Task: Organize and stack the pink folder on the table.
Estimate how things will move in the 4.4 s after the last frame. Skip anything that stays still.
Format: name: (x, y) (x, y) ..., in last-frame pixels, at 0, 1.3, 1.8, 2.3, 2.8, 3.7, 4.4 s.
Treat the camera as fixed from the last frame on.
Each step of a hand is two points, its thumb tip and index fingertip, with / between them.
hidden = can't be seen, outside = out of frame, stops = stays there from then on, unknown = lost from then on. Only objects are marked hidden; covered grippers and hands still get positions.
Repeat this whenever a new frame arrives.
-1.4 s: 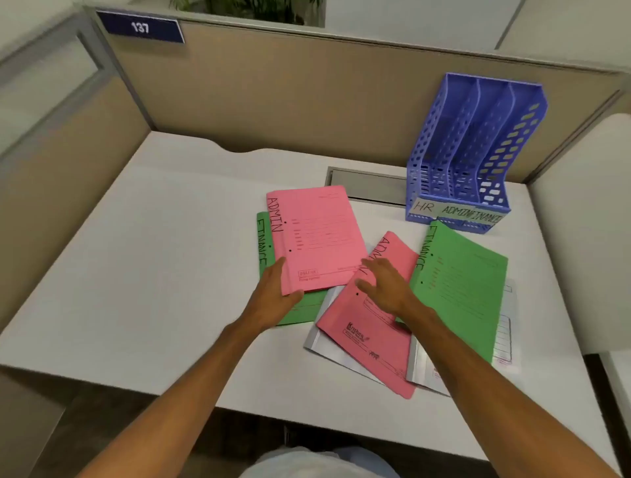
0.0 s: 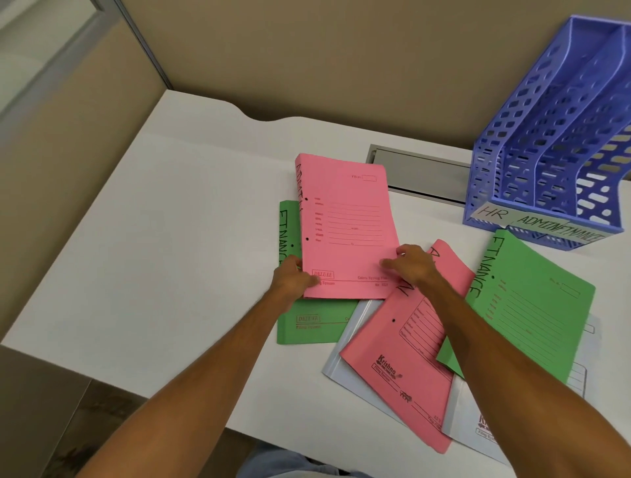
light pink ADMIN folder: (347, 227) (179, 235) (158, 248) (148, 244) stops
darker pink ADMIN folder: (409, 342) (409, 342) (409, 342) (409, 342) (409, 342) (416, 327) (414, 326)
left hand: (320, 282)/(307, 268) (106, 281)/(101, 266) (93, 285)/(85, 273) (97, 280)/(81, 257) (204, 304)/(202, 269) (379, 361)/(362, 330) (382, 344)/(382, 321)
right hand: (381, 260)/(393, 259) (199, 278)/(206, 270) (161, 279)/(178, 274) (160, 279)/(188, 267) (253, 299)/(277, 286) (408, 389)/(419, 367) (419, 369)/(421, 356)

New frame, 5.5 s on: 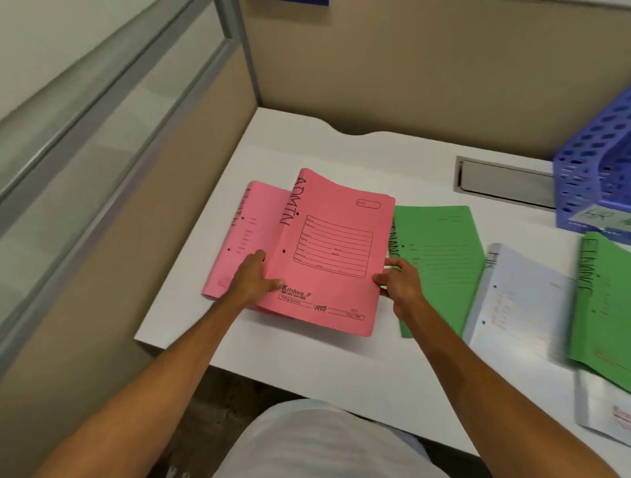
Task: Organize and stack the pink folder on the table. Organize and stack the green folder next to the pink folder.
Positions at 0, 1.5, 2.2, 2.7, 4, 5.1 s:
darker pink ADMIN folder: (330, 250) (278, 248) stops
green FINANCE folder: (438, 261) (438, 261) (432, 264) (429, 242) (319, 263) (289, 252)
left hand: (281, 285)/(266, 267) (336, 275)/(335, 250) (435, 298)/(411, 288) (405, 262)/(402, 246) (275, 277)/(266, 268) (426, 290)/(421, 277)
right hand: (375, 282)/(377, 267) (389, 287)/(397, 271) (439, 306)/(443, 288) (447, 291)/(452, 277) (346, 285)/(356, 280) (466, 305)/(466, 297)

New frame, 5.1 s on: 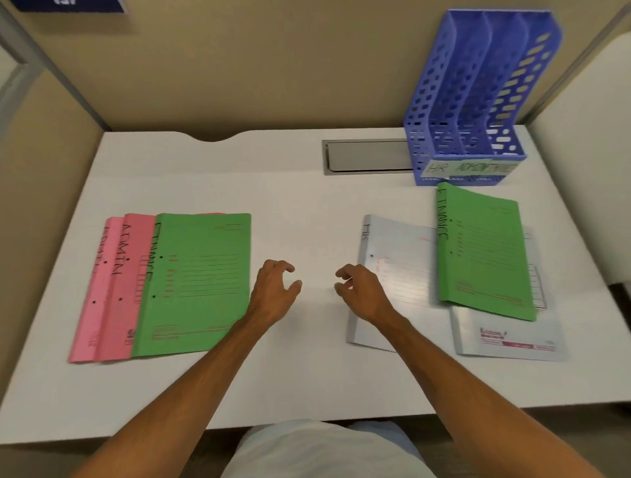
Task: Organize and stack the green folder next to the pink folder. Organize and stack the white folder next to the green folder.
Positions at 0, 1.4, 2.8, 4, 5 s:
green FINANCE folder: (483, 251) (482, 260) (229, 275) (214, 278) (214, 278)
left hand: (298, 282)/(292, 271) (453, 292)/(447, 284) (189, 334)/(171, 326) (310, 308)/(303, 300) (362, 290)/(357, 286)
right hand: (337, 285)/(338, 277) (534, 304)/(538, 301) (282, 294)/(280, 281) (374, 302)/(377, 285) (420, 290)/(428, 271)

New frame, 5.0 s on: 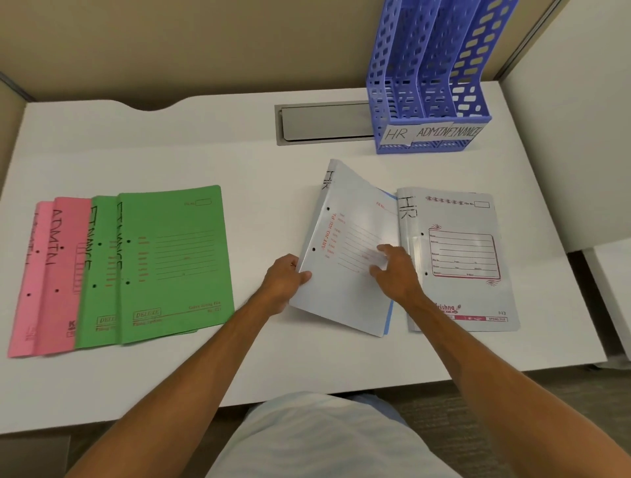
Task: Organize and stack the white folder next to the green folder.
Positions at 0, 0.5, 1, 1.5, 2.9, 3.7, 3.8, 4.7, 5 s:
plain white HR folder: (350, 246) (280, 224) (223, 253) (227, 255) (197, 250) stops
white Krishna HR folder: (457, 257) (457, 257) (457, 257) (457, 257) (453, 260) (402, 243) (368, 243) (255, 251) (252, 252)
left hand: (307, 271)/(304, 266) (222, 269)/(219, 266) (179, 302)/(164, 305) (177, 303)/(156, 298) (437, 292)/(404, 278) (379, 281)/(374, 267) (350, 284)/(343, 273) (219, 291)/(197, 284) (204, 299)/(190, 282)
right hand: (371, 267)/(380, 248) (318, 256)/(323, 245) (260, 266)/(263, 259) (259, 270)/(266, 264) (500, 286)/(512, 278) (438, 269)/(447, 260) (414, 267)/(421, 257) (283, 267)/(300, 252) (285, 273)/(303, 254)

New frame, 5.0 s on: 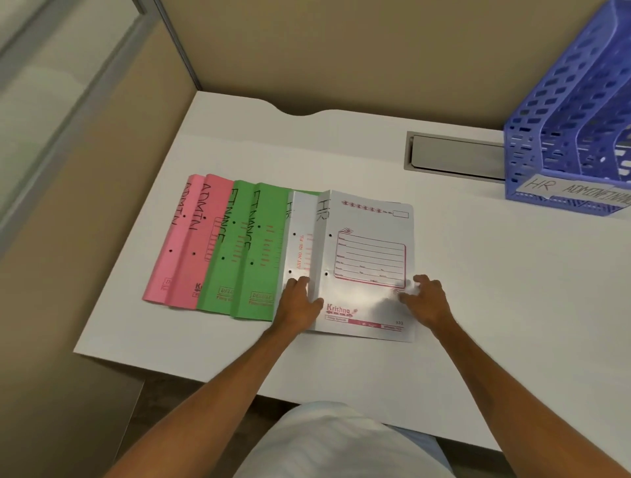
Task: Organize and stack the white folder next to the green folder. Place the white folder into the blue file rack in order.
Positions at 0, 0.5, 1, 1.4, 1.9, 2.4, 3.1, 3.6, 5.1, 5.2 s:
white Krishna HR folder: (366, 265) (364, 262) (364, 262) (364, 262) (364, 262) (364, 262) (365, 264) (378, 253) outside outside
left hand: (321, 298)/(307, 279) (275, 305)/(269, 292) (238, 310)/(225, 293) (198, 285)/(173, 249) (193, 270)/(179, 234) (264, 288)/(261, 259) (334, 295)/(311, 281) (350, 276)/(341, 266) outside outside/(621, 151)
right hand: (398, 295)/(415, 280) (352, 296)/(355, 278) (300, 297)/(302, 270) (266, 281)/(271, 255) (251, 275)/(262, 241) (305, 291)/(324, 266) (374, 316)/(384, 294) (397, 277)/(402, 263) outside outside

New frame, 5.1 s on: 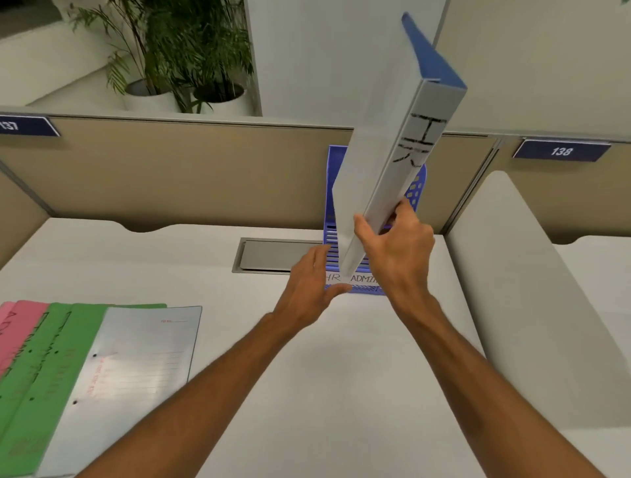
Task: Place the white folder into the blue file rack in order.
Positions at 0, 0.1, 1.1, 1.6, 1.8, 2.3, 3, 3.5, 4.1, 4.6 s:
plain white HR folder: (128, 379) (128, 379) (128, 379) (128, 379) (128, 379) (128, 379) (128, 379) (150, 379) (137, 352) (192, 235)
white Krishna HR folder: (389, 148) (395, 149) (330, 192) (330, 204) (334, 204) (334, 210) stops
left hand: (351, 284)/(332, 247) (344, 289)/(331, 254) (320, 285)/(319, 258) (319, 290)/(316, 263) (317, 290)/(311, 262) (257, 314)/(247, 286) (74, 427)/(55, 406) (74, 421)/(56, 411) (51, 384)/(55, 372) (134, 336)/(129, 308)
right hand: (357, 212)/(387, 200) (358, 208)/(387, 196) (316, 237)/(334, 232) (317, 254)/(337, 241) (321, 257)/(341, 241) (298, 287)/(309, 271) (146, 404)/(173, 377) (125, 429)/(159, 395) (88, 374)/(118, 357) (103, 289)/(142, 280)

